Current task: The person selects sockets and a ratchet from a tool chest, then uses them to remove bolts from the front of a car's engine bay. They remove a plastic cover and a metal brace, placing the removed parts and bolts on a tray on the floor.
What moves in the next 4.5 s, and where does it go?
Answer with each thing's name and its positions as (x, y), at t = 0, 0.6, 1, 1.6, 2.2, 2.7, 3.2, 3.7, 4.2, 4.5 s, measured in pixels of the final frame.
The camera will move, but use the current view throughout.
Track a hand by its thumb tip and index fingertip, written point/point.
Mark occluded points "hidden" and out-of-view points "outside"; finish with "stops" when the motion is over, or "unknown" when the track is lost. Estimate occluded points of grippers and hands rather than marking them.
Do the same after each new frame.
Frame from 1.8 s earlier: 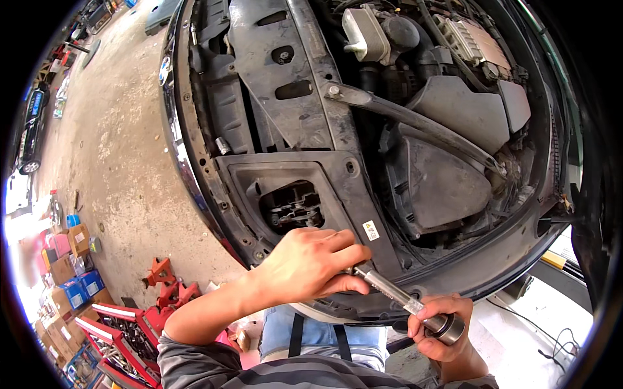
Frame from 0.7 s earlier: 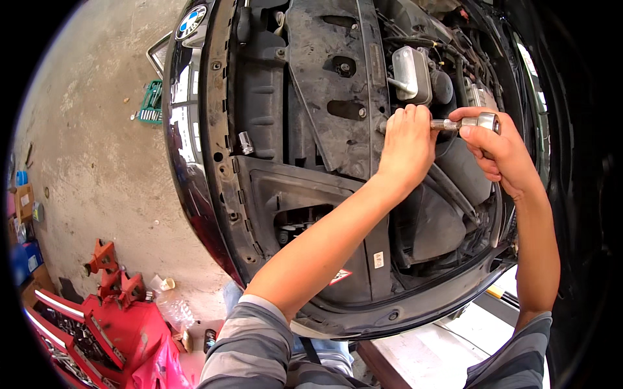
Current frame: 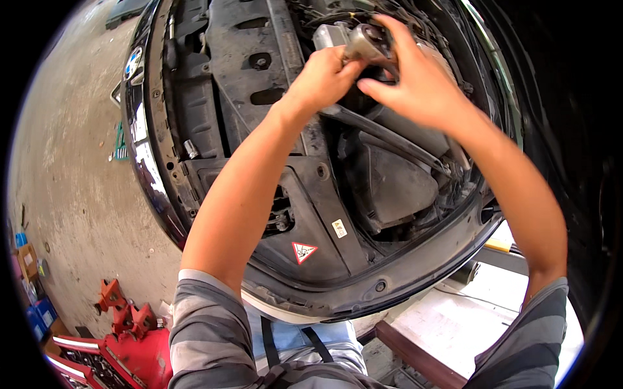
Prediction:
large chrome ratchet wrench: (380, 53) (391, 73) (393, 55) (354, 56) (345, 43) (399, 317) (308, 279) (306, 272) stops
chrome extension bar with socket: (343, 66) (324, 63) (348, 90) (309, 71) (308, 92) (333, 300) (238, 326) (262, 352) (302, 257) (328, 109)
left hand: (362, 65)/(361, 61) (343, 60)/(336, 74) (356, 81)/(349, 86) (332, 66)/(325, 73) (314, 101)/(310, 87) (320, 296)/(318, 283) (238, 341)/(233, 340) (255, 364)/(245, 356) (296, 253)/(308, 234) (315, 120)/(324, 110)
right hand: (372, 84)/(383, 36) (436, 113)/(446, 110) (414, 29)/(415, 26) (365, 78)/(381, 75) (358, 39)/(352, 30) (415, 313)/(393, 319) (285, 279)/(280, 259) (299, 309)/(291, 298) (320, 284)/(317, 283) (337, 105)/(337, 123)

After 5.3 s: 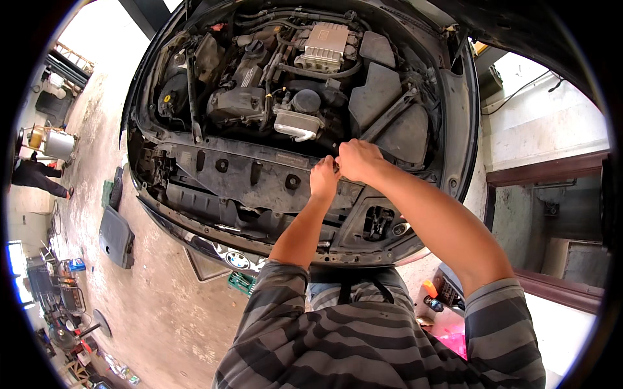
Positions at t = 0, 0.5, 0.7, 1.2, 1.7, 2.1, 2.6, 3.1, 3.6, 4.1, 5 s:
chrome extension bar with socket: (338, 163) (335, 157) (339, 164) (340, 156) (383, 173) (407, 252) (406, 261) (436, 272) (440, 269) (433, 266) (427, 271)
left hand: (339, 171)/(333, 163) (340, 165)/(336, 156) (340, 172)/(337, 163) (340, 170)/(337, 166) (334, 172)/(329, 168) (333, 167)/(323, 168) (329, 170)/(316, 167) (328, 166)/(313, 167) (332, 167)/(318, 165) (331, 167)/(316, 163) (326, 165)/(310, 165)
right hand: (345, 165)/(347, 163) (343, 169)/(345, 162) (350, 169)/(347, 155) (346, 170)/(351, 166) (400, 179)/(401, 173) (429, 246)/(424, 251) (413, 284)/(405, 277) (417, 281)/(423, 278) (417, 282)/(423, 279) (412, 280)/(418, 277) (412, 285)/(415, 280)

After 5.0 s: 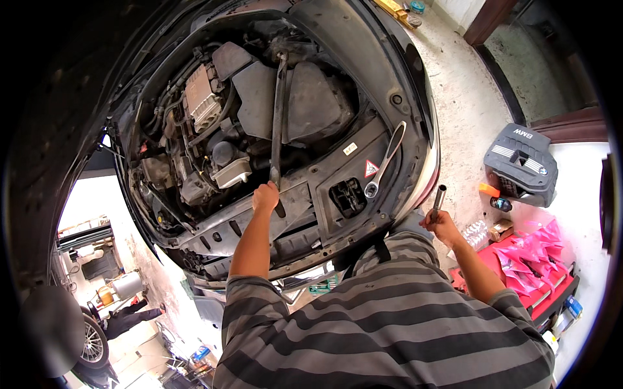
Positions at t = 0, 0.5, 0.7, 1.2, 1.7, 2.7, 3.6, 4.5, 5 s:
chrome extension bar with socket: (437, 205) (407, 167) (350, 95) (283, 51) (281, 49) (272, 59) (275, 57) hidden (498, 110)
long dark metal brace: (278, 117) (278, 117) (278, 117) (278, 117) (278, 117) (278, 117) (282, 119) (338, 22) (317, 5)
left hand: (276, 183)/(268, 190) (277, 183)/(270, 187) (280, 185)/(274, 186) (288, 191)/(284, 192) (290, 195)/(284, 192) (293, 193)/(287, 195) (283, 186)/(279, 191) outside/(386, 6) (372, 67)/(375, 69)
right hand: (428, 230)/(427, 224) (417, 192)/(414, 187) (364, 109)/(365, 102) (285, 36)/(289, 33) (274, 40)/(275, 39) (229, 41)/(248, 40) (233, 31)/(242, 38) unknown

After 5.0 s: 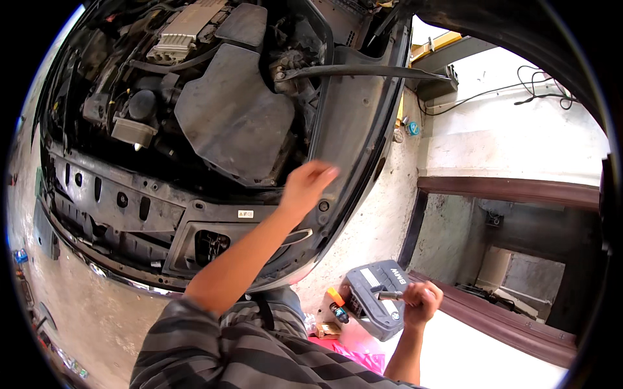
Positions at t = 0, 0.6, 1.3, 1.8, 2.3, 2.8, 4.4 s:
large chrome ratchet wrench: (289, 241) (289, 241) (289, 241) (289, 241) (289, 241) (289, 241) (322, 318)
chrome extension bar with socket: (399, 296) (242, 301) (161, 318) (164, 333) (247, 360) (273, 340) (280, 347)
left hand: (334, 172)/(334, 174) (131, 310)/(129, 302) (116, 273)/(117, 273) (161, 288)/(164, 288) (243, 342)/(247, 353) (267, 350)/(261, 336) (283, 352)/(265, 347)
right hand: (425, 289)/(421, 302) (218, 256)/(242, 277) (160, 321)/(163, 324) (160, 332)/(167, 335) (260, 362)/(256, 370) (290, 338)/(292, 335) (327, 331)/(334, 334)

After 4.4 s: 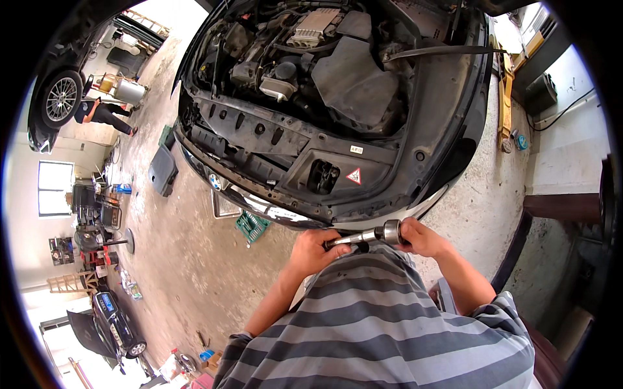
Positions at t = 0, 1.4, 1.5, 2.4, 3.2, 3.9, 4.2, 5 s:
large chrome ratchet wrench: (398, 233) (395, 247) (396, 250) (399, 258) (341, 282) (206, 266) (224, 203) (299, 149)
chrome extension bar with socket: (350, 239) (361, 245) (361, 248) (355, 253) (322, 265) (210, 260) (224, 205) (278, 158)
left hand: (350, 249)/(338, 243) (355, 246)/(354, 242) (356, 249)/(356, 245) (358, 252)/(358, 249) (330, 260)/(329, 258) (224, 262)/(225, 258) (235, 210)/(234, 208) (278, 158)/(279, 153)
right hand: (397, 224)/(403, 248) (388, 254)/(399, 249) (389, 258)/(399, 251) (382, 276)/(372, 249) (340, 292)/(324, 265) (204, 265)/(210, 256) (219, 212)/(228, 197) (289, 155)/(298, 154)

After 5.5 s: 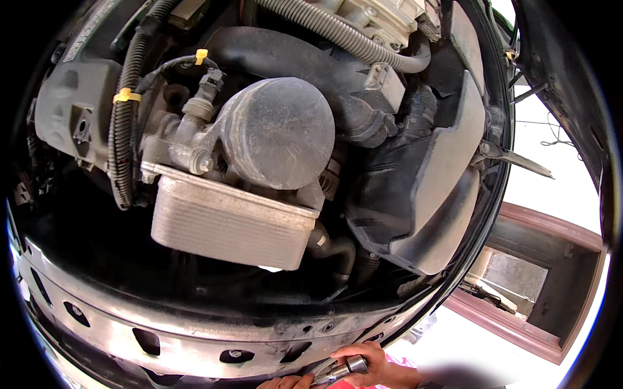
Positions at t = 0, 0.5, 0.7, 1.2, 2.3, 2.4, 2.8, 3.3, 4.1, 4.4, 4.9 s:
large chrome ratchet wrench: (356, 366) outside outside outside hidden hidden hidden hidden (178, 359) (137, 295) (124, 301)
chrome extension bar with socket: (319, 379) outside outside outside (260, 383) (251, 366) (256, 346) outside (124, 344) (110, 285) (104, 284)
short chrome socket: (285, 383) (285, 383) (285, 383) (285, 383) hidden hidden hidden hidden hidden (107, 284) (103, 283)
left hand: (316, 388)/(310, 376) outside outside outside (269, 383)/(266, 375) (263, 365)/(257, 356) (275, 353)/(263, 340) outside (121, 336)/(123, 338) (112, 287)/(109, 286) (107, 284)/(102, 282)
right hand: (341, 382)/(331, 353) outside outside outside outside outside/(378, 384) outside outside (154, 351)/(149, 339) (121, 293)/(119, 288) (130, 299)/(124, 297)

